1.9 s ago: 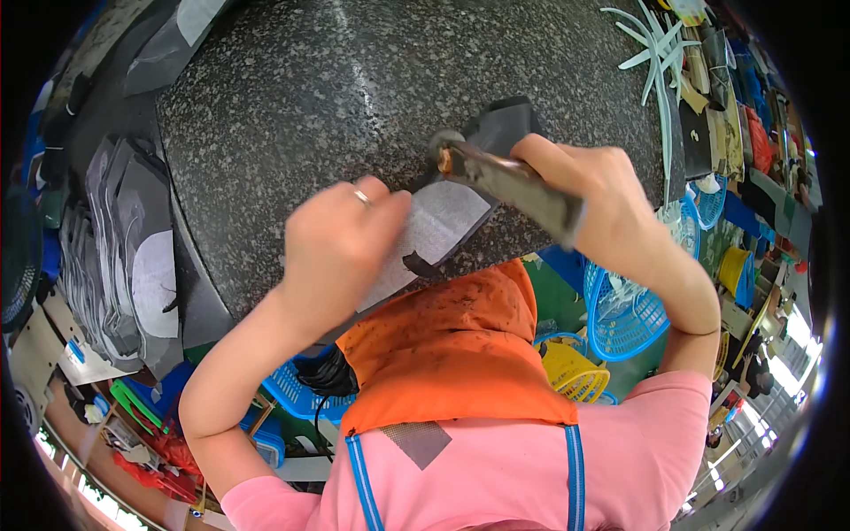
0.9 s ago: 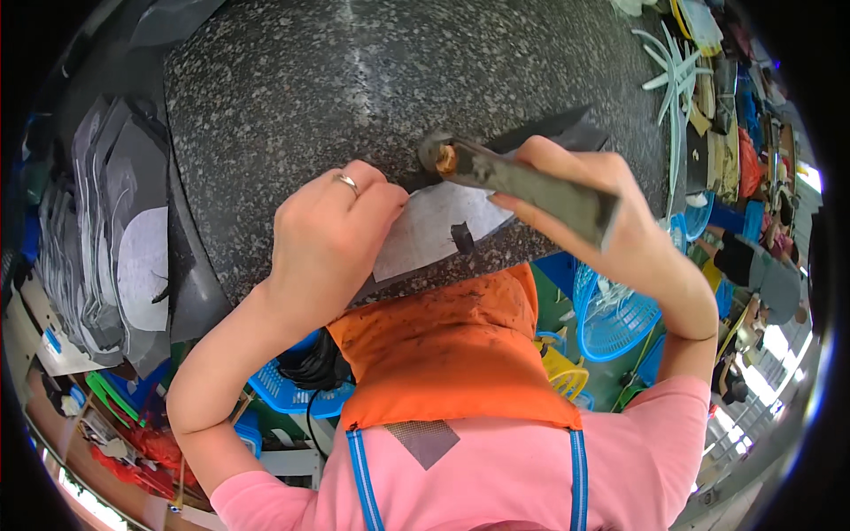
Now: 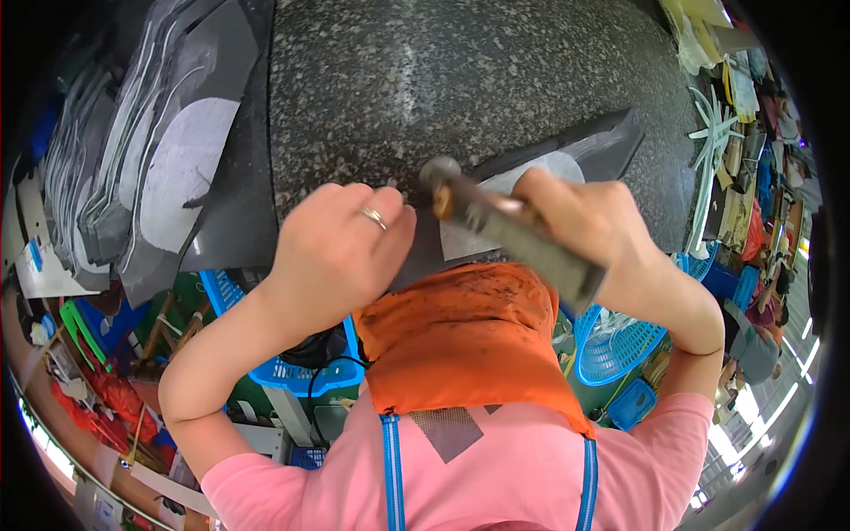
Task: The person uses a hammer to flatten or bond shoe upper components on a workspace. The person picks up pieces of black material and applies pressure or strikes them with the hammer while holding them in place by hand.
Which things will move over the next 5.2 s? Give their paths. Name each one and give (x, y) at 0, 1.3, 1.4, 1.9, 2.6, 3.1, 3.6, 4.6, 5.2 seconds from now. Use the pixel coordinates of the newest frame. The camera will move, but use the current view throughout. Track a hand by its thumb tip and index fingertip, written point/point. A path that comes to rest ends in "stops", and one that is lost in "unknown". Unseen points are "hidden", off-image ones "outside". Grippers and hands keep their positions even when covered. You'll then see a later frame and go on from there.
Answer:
hammer with wooden handle: (505, 228) (769, 376) (760, 398) (684, 455) (364, 73) (552, 108) (593, 117) (614, 140) (634, 137)
black shoe upper with white patch: (498, 206) (582, 140) outside outside stops
black shoe upper with white patch: (186, 166) (186, 166) (186, 166) (211, 123) (276, 225) (444, 255) (489, 274) (506, 271) (508, 279)
left hand: (388, 228)/(394, 217) (527, 161)/(570, 92) outside (190, 110)/(163, 85) (288, 160)/(280, 152) (431, 235)/(471, 203) (467, 241)/(507, 218) (512, 236)/(555, 221) (505, 204)/(551, 202)
right hand: (507, 236)/(534, 212) (800, 362)/(785, 365) unknown

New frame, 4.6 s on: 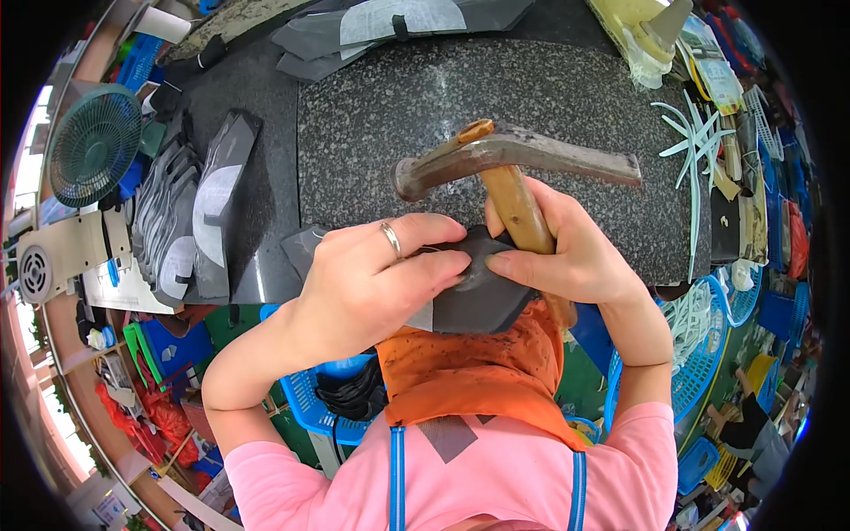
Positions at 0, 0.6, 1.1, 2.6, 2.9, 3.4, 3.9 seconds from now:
hammer with wooden handle: (507, 186) (522, 177) (527, 195) (550, 227) (531, 237) (597, 201) (573, 217)
black shoe upper with white patch: (432, 299) (425, 301) (434, 298) (494, 252) (476, 259) (523, 228) (522, 239)
left hand: (435, 274)/(457, 258) (421, 250)/(438, 243) (463, 237)/(467, 228) (470, 230)/(482, 220) (467, 240)/(461, 230) (491, 214)/(508, 199) (485, 229)/(501, 220)
right hand: (494, 269)/(486, 215) (498, 263)/(489, 207) (508, 271)/(503, 217) (556, 232)/(569, 217) (551, 241)/(563, 226) (591, 221)/(603, 208) (570, 233)/(580, 217)

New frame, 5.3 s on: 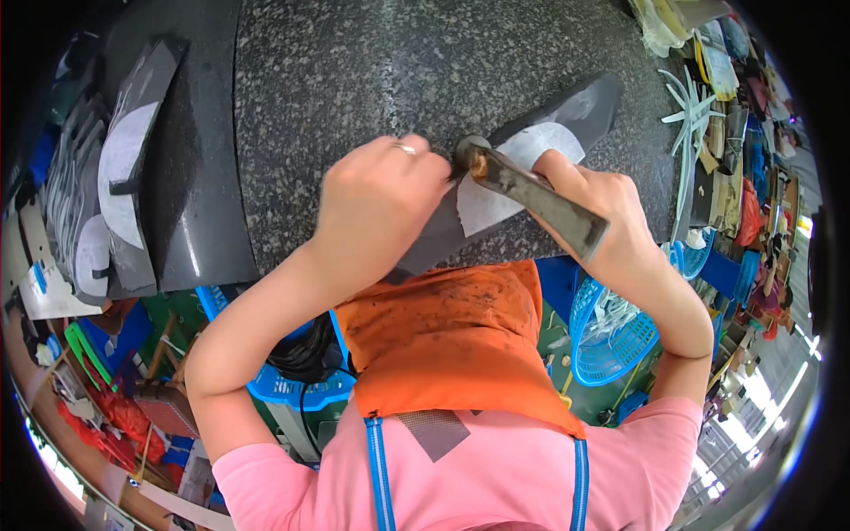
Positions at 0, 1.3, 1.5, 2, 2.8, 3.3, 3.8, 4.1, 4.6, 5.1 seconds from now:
hammer with wooden handle: (525, 190) (573, 128) (668, 126) (645, 105) (313, 108) (311, 119) (455, 25) (456, 39) (509, 42) (535, 81)
black shoe upper with white patch: (502, 186) (495, 174) (543, 147) outside stops
black shoe upper with white patch: (125, 170) (125, 170) (125, 170) (106, 203) (251, 212) (288, 242) (362, 173) (387, 167) hidden (187, 78)
black shoe upper with white patch: hidden hidden hidden hidden hidden hidden hidden (253, 158) (385, 152) (393, 175)
left hand: (425, 187)/(431, 179) (403, 260)/(395, 194) (511, 183)/(541, 103) (187, 86)/(145, 62) (338, 225)/(341, 152) (355, 215)/(352, 196) (375, 223)/(402, 163) (334, 210)/(355, 150) unknown
right hand: (541, 190)/(550, 171) (547, 150)/(561, 112) (626, 113)/(644, 94) (616, 107)/(622, 88) (333, 137)/(344, 95) (349, 144)/(353, 105) (421, 76)/(403, 28) (431, 89)/(436, 66) (493, 89)/(505, 77) (503, 116)/(502, 96)

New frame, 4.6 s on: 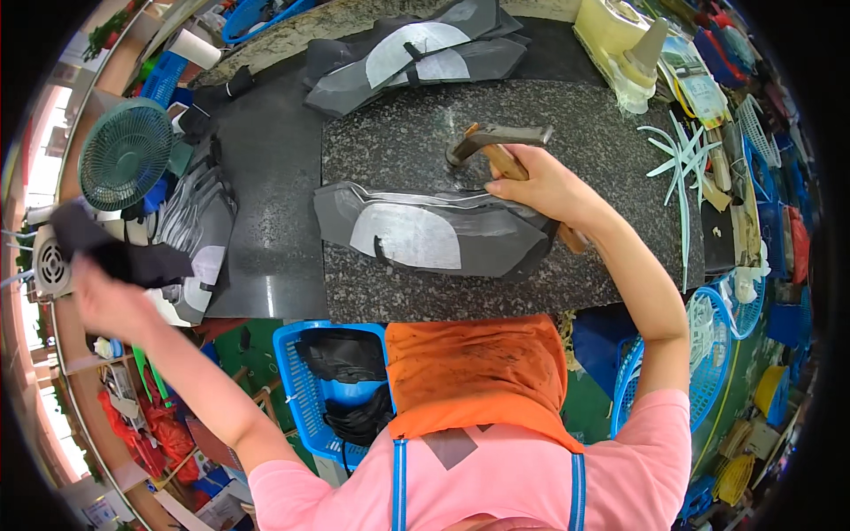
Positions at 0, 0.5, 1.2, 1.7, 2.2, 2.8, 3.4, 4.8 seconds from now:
hammer with wooden handle: (499, 155) (514, 181) (473, 186) (500, 187) (495, 153) (594, 240) (572, 255) (577, 240)
black shoe upper with white patch: (122, 255) (295, 179) stops
black shoe upper with white patch: (412, 239) (410, 250) (420, 270) (445, 263) (295, 275) (479, 284) (487, 285) (509, 274)
black shoe upper with white patch: hidden hidden hidden hidden (441, 205) (462, 162) stops
left hand: (98, 252)/(97, 237) (463, 287)/(509, 247) (392, 290)/(428, 258) (438, 278)/(460, 234) (294, 279)/(289, 267) (516, 254)/(517, 242) (501, 263)/(511, 251) (494, 258)/(505, 244)
right hand: (491, 193)/(502, 182) (491, 211)/(495, 197) (457, 222)/(441, 155) (478, 223)/(464, 180) (504, 157)/(512, 148) (594, 254)/(598, 230) (578, 266)/(588, 253) (575, 255)/(579, 243)

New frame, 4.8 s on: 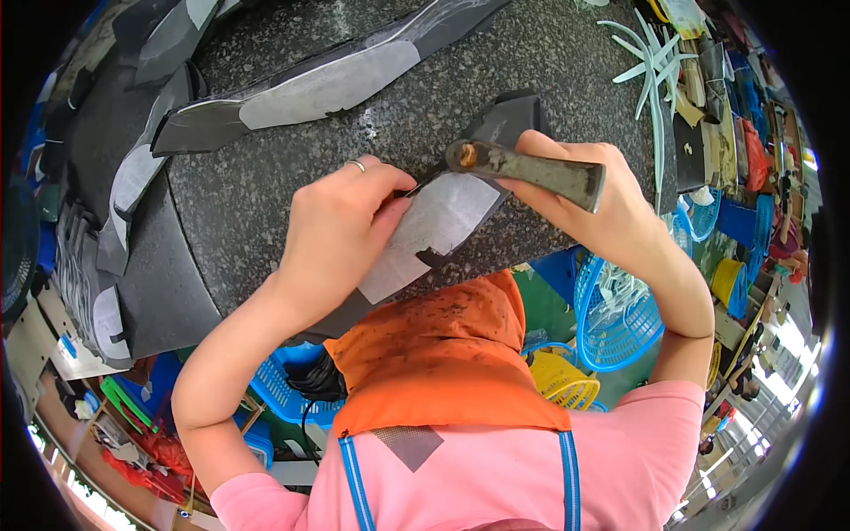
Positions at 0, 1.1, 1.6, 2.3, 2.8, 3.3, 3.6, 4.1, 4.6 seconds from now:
hammer with wooden handle: (521, 167) (469, 209) (418, 257) (357, 310) (334, 302) (417, 158) (651, 159) (626, 136) (607, 129)
black shoe upper with white patch: (428, 232) (405, 241) (375, 259) (368, 240) (375, 224) (375, 249) (397, 235) (401, 139) outside
left hand: (402, 207)/(415, 184) (359, 236)/(358, 230) (323, 265)/(320, 261) (296, 306)/(293, 298) (289, 311)/(280, 309) (340, 316)/(315, 279) (409, 171)/(404, 76) (368, 152)/(367, 100) unknown
right hand: (519, 189)/(524, 172) (453, 223)/(460, 201) (410, 258)/(397, 239) (368, 289)/(375, 272) (326, 307)/(362, 281) (407, 194)/(389, 131) (624, 137)/(639, 112) (591, 126)/(601, 100) (569, 124)/(574, 112)

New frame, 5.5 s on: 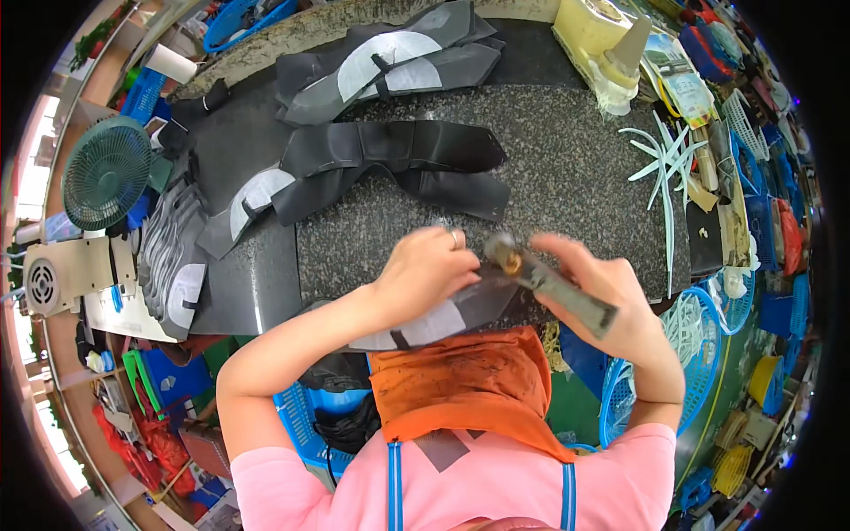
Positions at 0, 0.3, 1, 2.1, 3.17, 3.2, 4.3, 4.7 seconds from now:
hammer with wooden handle: (547, 281) (556, 300) (542, 292) (553, 286) (510, 290) (510, 285) (553, 253) (537, 261)
black shoe upper with white patch: (414, 323) (409, 319) (439, 316) (407, 311) (430, 317) (436, 318) (499, 269) (482, 276)
black shoe upper with white patch: (392, 159) (424, 167) (377, 120) (440, 137) (413, 142) stops
left hand: (464, 275)/(468, 265) (362, 164)/(377, 152) (469, 286)/(475, 252) (455, 171)/(459, 155) (436, 295)/(448, 279) (438, 296)/(449, 281) (471, 267)/(478, 254) (449, 275)/(461, 259)
right hand: (548, 285)/(546, 244) (555, 315)/(550, 282) (549, 304)/(550, 283) (549, 298)/(557, 285) (513, 289)/(529, 276) (511, 288)/(528, 275) (545, 265)/(548, 251) (527, 274)/(532, 258)

